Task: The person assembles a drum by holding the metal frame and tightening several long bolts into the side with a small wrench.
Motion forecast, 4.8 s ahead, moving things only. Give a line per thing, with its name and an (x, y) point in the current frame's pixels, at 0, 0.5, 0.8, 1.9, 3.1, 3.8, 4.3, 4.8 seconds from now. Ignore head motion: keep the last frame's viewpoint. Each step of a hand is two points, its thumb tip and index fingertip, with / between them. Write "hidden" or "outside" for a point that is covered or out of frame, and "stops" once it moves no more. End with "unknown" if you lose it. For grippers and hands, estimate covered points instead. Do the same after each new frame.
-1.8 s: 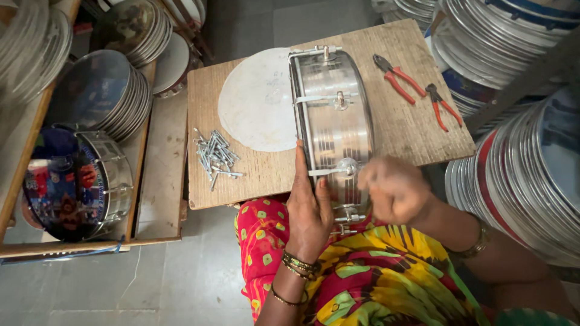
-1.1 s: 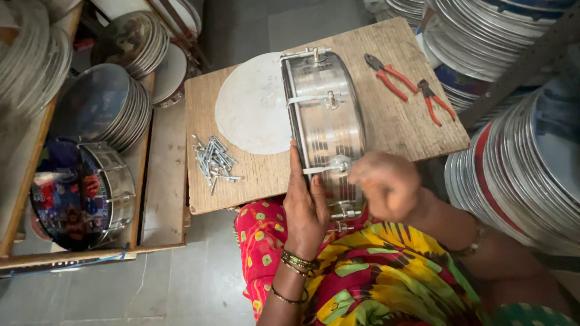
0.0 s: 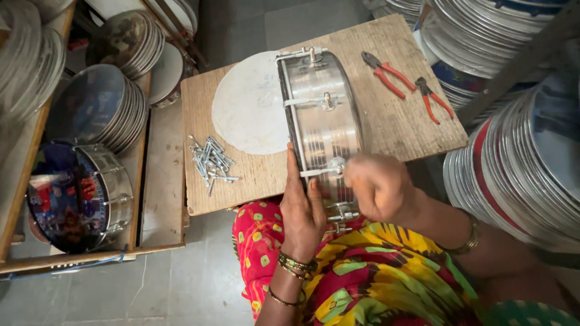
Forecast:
steel snare drum: (321, 136) (323, 140) (324, 154) (329, 154) (332, 157) stops
larger open-ended steel wrench: (352, 132) (354, 125) (355, 131) (360, 180) (403, 152) (407, 178) (374, 130) (386, 140)
left hand: (311, 179)/(284, 147) (312, 185)/(286, 153) (309, 185)/(270, 152) (311, 177)/(284, 148) (318, 185)/(291, 154) stops
right hand: (354, 169)/(352, 157) (340, 125)/(332, 98) (333, 149)/(319, 122) (358, 185)/(365, 177) (395, 148)/(413, 117) (398, 181)/(389, 158) (371, 117)/(366, 83) (372, 139)/(381, 98)

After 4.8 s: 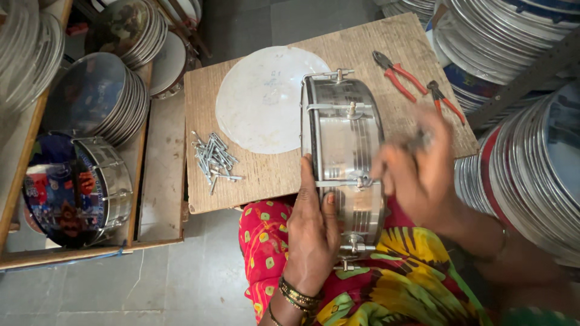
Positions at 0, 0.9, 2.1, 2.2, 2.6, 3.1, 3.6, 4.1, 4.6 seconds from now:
larger open-ended steel wrench: (403, 152) (379, 136) (393, 160) (382, 144) (405, 185) (376, 140) (393, 175) (419, 168) (378, 143)
left hand: (329, 196)/(300, 161) (326, 194)/(297, 159) (327, 196)/(298, 162) (328, 197)/(298, 162) (326, 195)/(296, 164) (325, 196)/(298, 163) (329, 201)/(306, 172) (324, 196)/(304, 165) (332, 201)/(309, 168)
right hand: (388, 150)/(401, 107) (374, 124)/(372, 83) (384, 161)/(390, 122) (371, 133)/(368, 95) (391, 179)/(417, 156) (364, 129)/(354, 90) (382, 174)/(403, 131) (398, 169)/(435, 121) (369, 136)/(365, 90)

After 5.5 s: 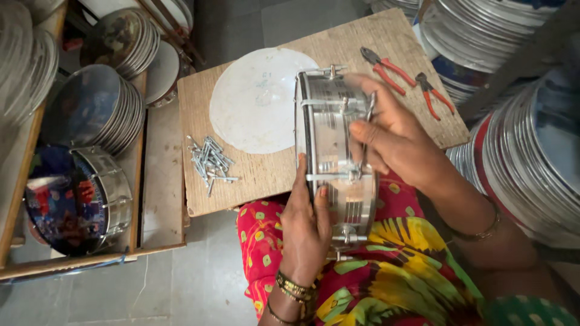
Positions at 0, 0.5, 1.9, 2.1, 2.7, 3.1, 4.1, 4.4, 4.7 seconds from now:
larger open-ended steel wrench: (367, 131) (385, 194) (378, 129) (411, 159) (400, 160) (385, 145) (399, 144) (415, 147) (417, 173)
left hand: (320, 190)/(298, 159) (319, 187)/(297, 156) (316, 187)/(294, 157) (312, 185)/(292, 158) (329, 192)/(305, 160) (332, 197)/(309, 165) (334, 196)/(312, 160) (328, 192)/(303, 161) (327, 188)/(302, 159)
right hand: (355, 123)/(345, 85) (376, 193)/(402, 180) (375, 117)/(365, 95) (397, 163)/(406, 129) (386, 161)/(385, 145) (384, 136)/(373, 127) (397, 140)/(392, 135) (416, 136)/(407, 135) (410, 174)/(413, 165)

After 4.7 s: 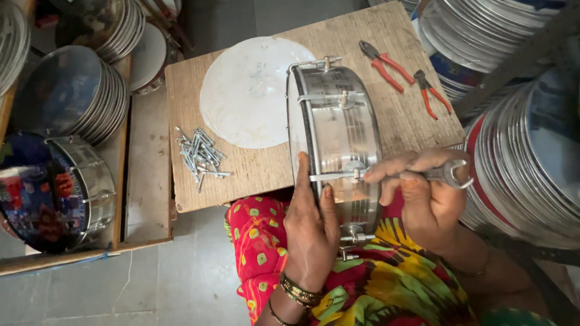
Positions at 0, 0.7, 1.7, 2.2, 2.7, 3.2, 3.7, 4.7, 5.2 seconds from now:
steel snare drum: (334, 154) (348, 154) (338, 147) (333, 145) (332, 141) (330, 136) (324, 147) (342, 163) (314, 172)
larger open-ended steel wrench: (419, 174) (420, 126) (425, 192) (422, 204) (404, 207) (413, 197) (406, 149) hidden hidden
left hand: (325, 188)/(300, 157) (347, 208)/(328, 171) (333, 189)/(306, 156) (334, 184)/(306, 152) (335, 181)/(304, 149) (334, 179)/(302, 146) (324, 177)/(291, 145) (309, 173)/(273, 135) (311, 128)/(310, 135)
right hand: (411, 174)/(414, 165) (426, 113)/(415, 116) (410, 190)/(430, 180) (423, 219)/(429, 197) (380, 206)/(401, 205) (418, 210)/(408, 187) (391, 152)/(392, 145) (391, 145)/(382, 146) (364, 158)/(355, 169)

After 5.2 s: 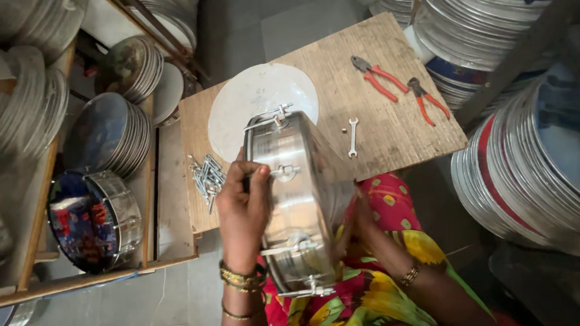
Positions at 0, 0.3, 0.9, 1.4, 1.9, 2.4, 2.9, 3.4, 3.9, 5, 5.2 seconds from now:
steel snare drum: (295, 201) (289, 206) (293, 177) (283, 169) (261, 172) (256, 179) (264, 183) (271, 187) (275, 189) (284, 186) (284, 186)
larger open-ended steel wrench: hidden hidden hidden hidden (381, 134) (306, 187) (301, 220) (315, 164) (319, 175) (326, 246) (327, 241)
left hand: (264, 169)/(267, 175) (248, 192)/(248, 197) (261, 215)/(259, 213) (225, 192)/(199, 165) (244, 164)/(193, 151) (233, 182)/(202, 161) (255, 206)/(228, 180) (258, 218)/(228, 187) (269, 224)/(247, 206) (278, 226)/(256, 219) (279, 226)/(255, 219)
right hand: (356, 182)/(348, 192) (342, 185)/(329, 190) (339, 168)/(326, 168) (340, 147)/(336, 151) (390, 121)/(385, 120) (310, 188)/(320, 166) (298, 214)/(293, 225) (311, 162)/(315, 139) (311, 160)/(308, 138) (334, 255)/(325, 254) (323, 235)/(319, 228)

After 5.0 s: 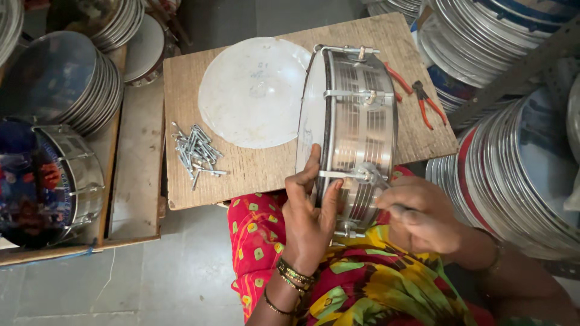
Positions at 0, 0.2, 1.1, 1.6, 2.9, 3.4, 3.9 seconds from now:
larger open-ended steel wrench: (391, 201) (409, 190) (394, 200) (403, 128) (418, 141) (406, 195) (381, 131)
left hand: (336, 182)/(312, 173) (338, 181)/(314, 171) (331, 176)/(304, 146) (335, 185)/(311, 156) (335, 191)/(312, 165) (332, 188)/(309, 164) (333, 194)/(307, 167)
right hand: (396, 212)/(395, 207) (398, 187)/(407, 175) (382, 202)/(390, 205) (401, 114)/(402, 84) (402, 140)/(407, 105) (394, 203)/(394, 191) (366, 129)/(355, 100)

